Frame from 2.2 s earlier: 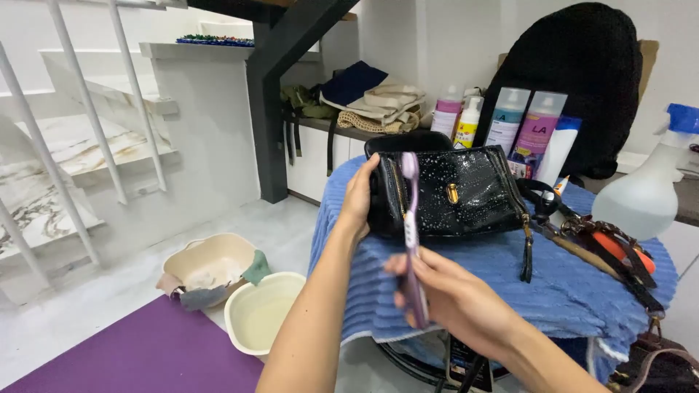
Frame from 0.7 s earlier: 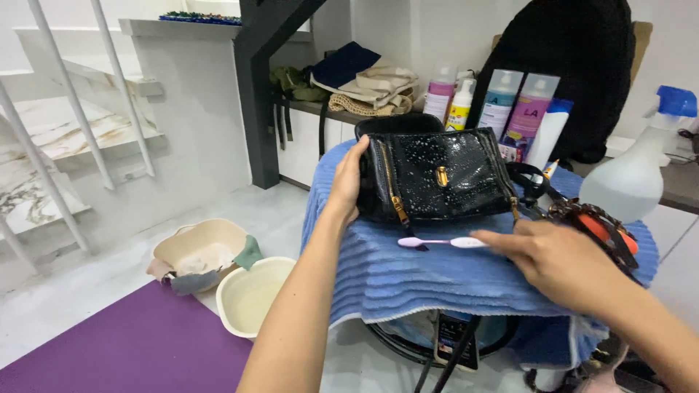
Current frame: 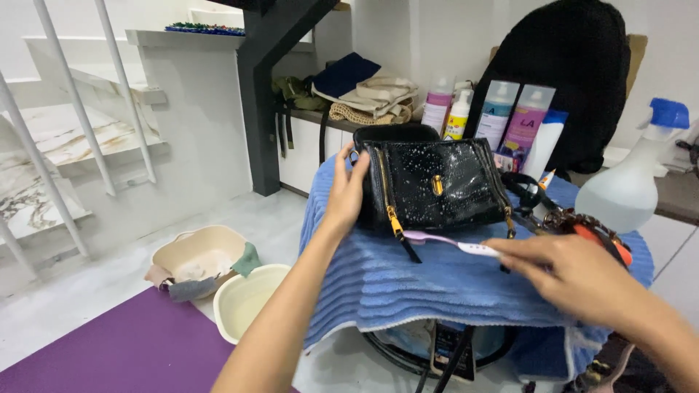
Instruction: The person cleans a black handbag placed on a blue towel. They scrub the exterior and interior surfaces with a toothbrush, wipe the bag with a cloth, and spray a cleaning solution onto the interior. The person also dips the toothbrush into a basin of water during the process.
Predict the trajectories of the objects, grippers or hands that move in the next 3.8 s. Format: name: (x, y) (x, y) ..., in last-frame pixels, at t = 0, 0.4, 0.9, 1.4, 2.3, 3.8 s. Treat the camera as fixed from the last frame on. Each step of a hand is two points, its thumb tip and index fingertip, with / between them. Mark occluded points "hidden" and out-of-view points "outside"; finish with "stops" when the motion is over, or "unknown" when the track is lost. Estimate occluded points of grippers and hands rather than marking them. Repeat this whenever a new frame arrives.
purple and white toothbrush: (476, 249) (473, 260) (482, 285) (455, 265) (467, 214) (540, 174)
left hand: (364, 155)/(355, 143) (390, 247)/(418, 248) (409, 247)/(414, 242) (389, 215)/(400, 221) (388, 226)/(399, 239) (345, 164)/(337, 161)
right hand: (505, 264)/(483, 243) (497, 274)/(474, 259) (503, 296)/(484, 280) (495, 271)/(465, 258) (513, 223)/(485, 207) (556, 206)/(547, 174)

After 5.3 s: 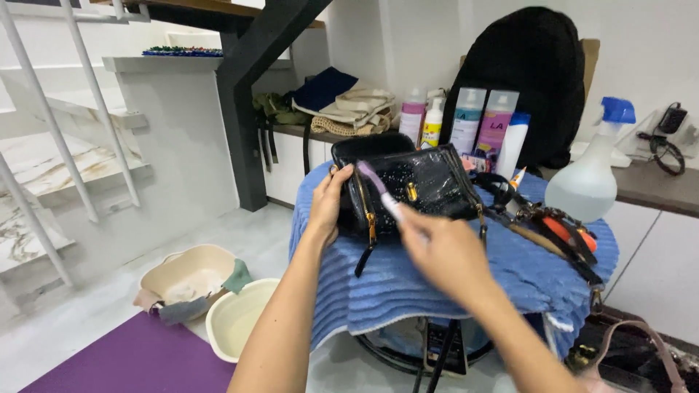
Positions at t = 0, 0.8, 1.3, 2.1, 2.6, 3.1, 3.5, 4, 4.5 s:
purple and white toothbrush: (391, 204) (409, 211) (459, 182) (405, 191) (403, 254) (399, 249) (398, 239) (433, 229) (414, 218)
left hand: (362, 163)/(348, 163) (359, 166)/(348, 165) (358, 164)/(350, 163) (356, 169)/(352, 169) (347, 175)/(353, 178) (349, 174)/(347, 173) stops
right hand: (452, 208)/(452, 206) (427, 235)/(421, 222) (462, 201)/(462, 191) (410, 211)/(405, 201) (421, 276)/(405, 257) (419, 277)/(403, 258) (442, 240)/(437, 226) (455, 248)/(441, 232) (422, 253)/(420, 233)

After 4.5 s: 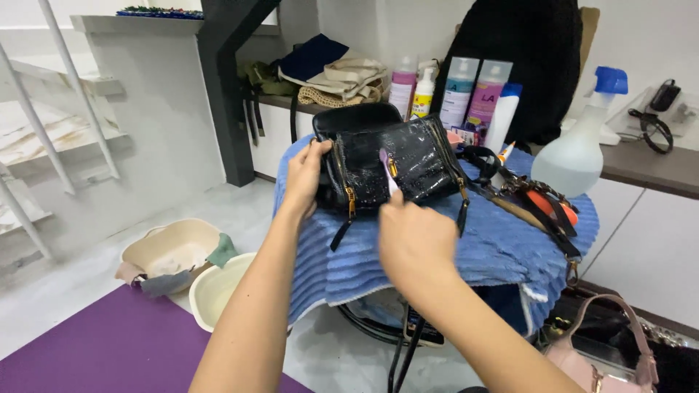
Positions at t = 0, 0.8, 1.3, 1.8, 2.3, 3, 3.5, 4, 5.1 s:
purple and white toothbrush: (393, 189) (419, 198) (448, 205) (443, 219) (432, 235) (449, 241) (462, 242) (390, 256) (434, 225)
right hand: (400, 224)/(400, 204) (420, 225)/(416, 212) (461, 230)/(456, 223) (454, 238)/(451, 227) (448, 265)/(442, 238) (465, 272)/(462, 251) (470, 269)/(472, 249) (404, 279)/(386, 255) (440, 245)/(441, 253)

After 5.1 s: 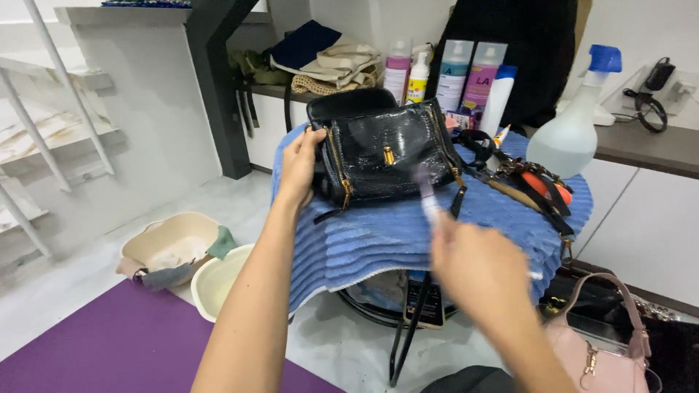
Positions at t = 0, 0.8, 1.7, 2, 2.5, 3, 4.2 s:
purple and white toothbrush: (430, 207) (384, 217) (468, 213) (471, 216) (467, 222) (496, 205) (442, 225)
right hand: (437, 226)/(438, 235) (396, 249)/(386, 234) (480, 234)/(472, 222) (484, 237)/(477, 227) (480, 249)/(471, 231) (505, 234)/(500, 216) (449, 242)/(445, 233)

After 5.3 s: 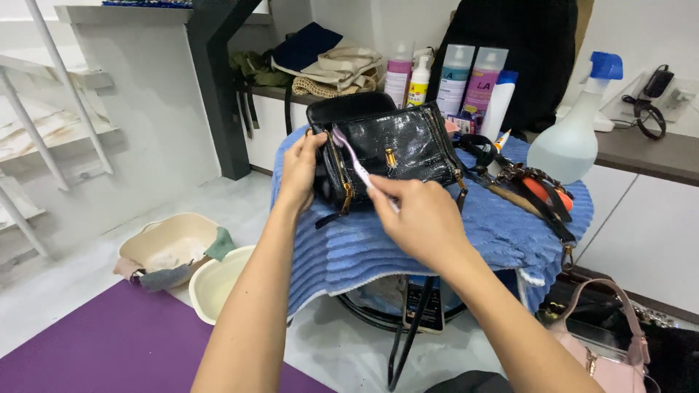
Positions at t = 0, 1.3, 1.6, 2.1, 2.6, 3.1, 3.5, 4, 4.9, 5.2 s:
purple and white toothbrush: (363, 175) (357, 176) (382, 229) (476, 156) (467, 191) (396, 238) (379, 242) (505, 127) (487, 133) (389, 159)
left hand: (328, 136)/(328, 132) (320, 139)/(329, 144) (322, 139)/(324, 147) (321, 138)/(326, 145) (325, 136)/(327, 132) (318, 139)/(331, 143) (321, 140)/(329, 147) (328, 125)/(325, 123) (311, 123)/(327, 130) (314, 126)/(327, 129)
right hand: (376, 195)/(364, 185) (370, 197)/(360, 195) (402, 255)/(388, 244) (483, 170)/(483, 155) (480, 215)/(475, 209) (422, 273)/(409, 244) (402, 287)/(390, 251) (504, 143)/(497, 145) (490, 158)/(488, 138) (407, 184)/(403, 172)

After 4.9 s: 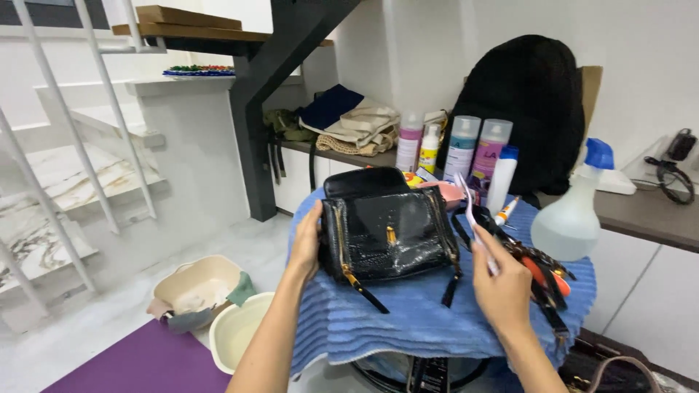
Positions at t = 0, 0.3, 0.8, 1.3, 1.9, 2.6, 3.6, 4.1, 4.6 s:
purple and white toothbrush: (474, 223) (385, 241) (390, 235) (399, 237) (412, 239) (428, 238) (391, 259) (433, 249) (383, 284)
right hand: (476, 247)/(476, 227) (400, 266)/(398, 253) (396, 258)/(400, 242) (402, 263)/(410, 245) (413, 266)/(419, 247) (409, 276)/(412, 257) (405, 282)/(407, 265) (440, 268)/(447, 261) (398, 311)/(393, 289)

